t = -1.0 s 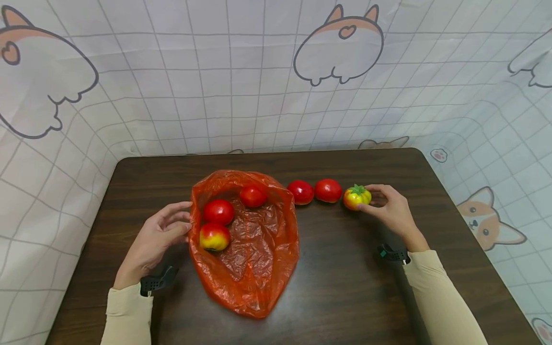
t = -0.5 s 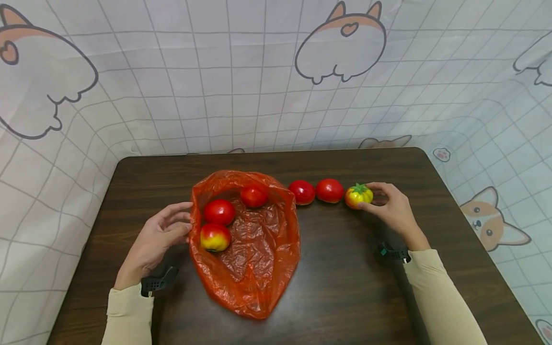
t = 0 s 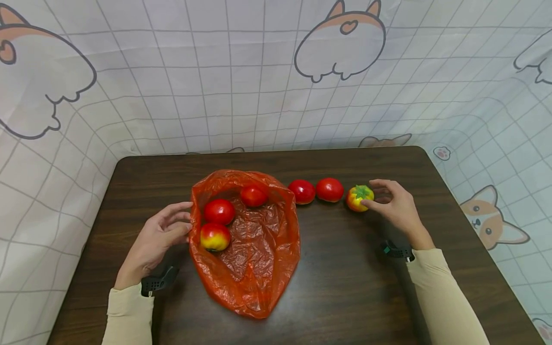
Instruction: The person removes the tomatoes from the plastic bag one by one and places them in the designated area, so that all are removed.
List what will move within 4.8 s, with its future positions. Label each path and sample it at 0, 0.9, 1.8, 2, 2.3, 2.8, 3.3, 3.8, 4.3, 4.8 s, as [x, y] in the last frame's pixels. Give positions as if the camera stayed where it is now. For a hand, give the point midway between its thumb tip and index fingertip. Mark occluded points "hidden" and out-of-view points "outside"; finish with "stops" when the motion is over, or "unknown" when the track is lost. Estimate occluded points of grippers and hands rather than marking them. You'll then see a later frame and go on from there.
right hand: [362, 192] [361, 185] [310, 186] [300, 187] [283, 188] [260, 193] [250, 192] stops

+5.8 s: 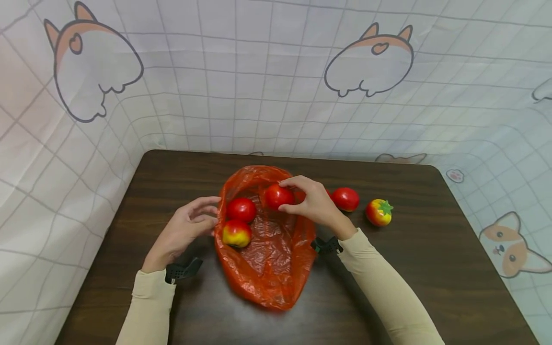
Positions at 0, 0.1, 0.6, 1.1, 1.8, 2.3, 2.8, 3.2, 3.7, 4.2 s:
red tomato: [279, 197] [280, 197] [294, 198] [305, 202] [319, 206] [329, 209] [336, 214] [334, 220] [331, 223] [328, 223]
right hand: [279, 196] [281, 196] [294, 198] [304, 201] [318, 205] [328, 208] [334, 212] [332, 216] [329, 217] [327, 217]

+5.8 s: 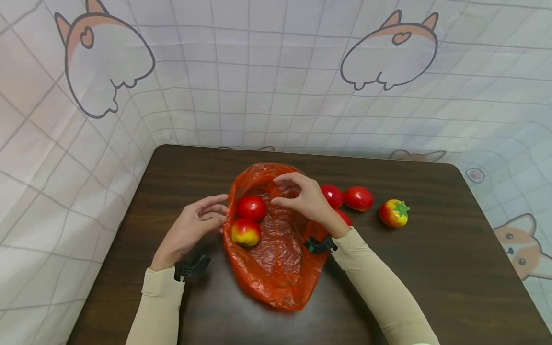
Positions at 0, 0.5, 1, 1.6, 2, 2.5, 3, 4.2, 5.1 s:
red tomato: [251, 208] [251, 208] [251, 208] [252, 208] [254, 206] [260, 203] [273, 199] [323, 201] [364, 206]
right hand: [273, 191] [261, 196] [256, 202] [255, 204] [259, 203] [265, 201] [279, 198] [327, 200] [363, 206]

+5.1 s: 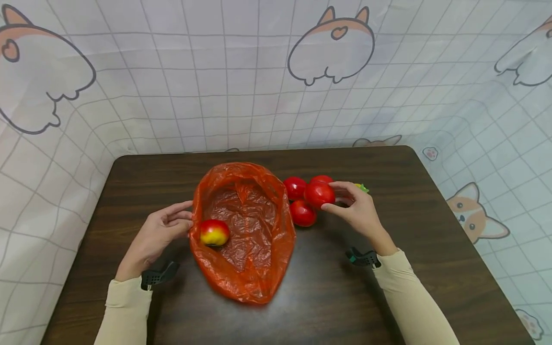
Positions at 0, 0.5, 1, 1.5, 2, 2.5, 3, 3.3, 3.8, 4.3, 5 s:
red tomato: [319, 195] [331, 200] [332, 207] [330, 211] [329, 211] stops
right hand: [324, 195] [334, 201] [333, 208] [331, 212] [332, 211] [328, 202] [299, 192] [278, 189] [245, 194] [223, 209] [214, 222]

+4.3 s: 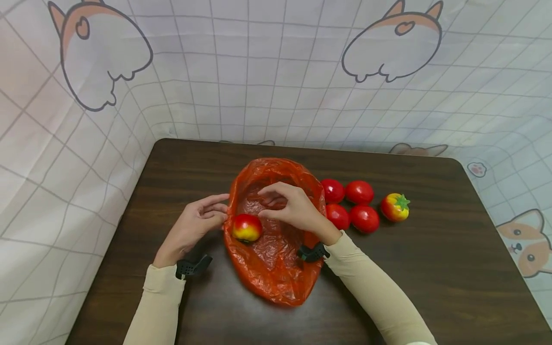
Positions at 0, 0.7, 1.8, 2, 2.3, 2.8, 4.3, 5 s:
red-yellow tomato: [247, 227] [247, 227] [253, 224] [257, 220] [263, 215] [279, 207] [365, 201] [396, 215]
right hand: [260, 204] [248, 216] [255, 219] [260, 215] [267, 210] [282, 203] [367, 199] [396, 212]

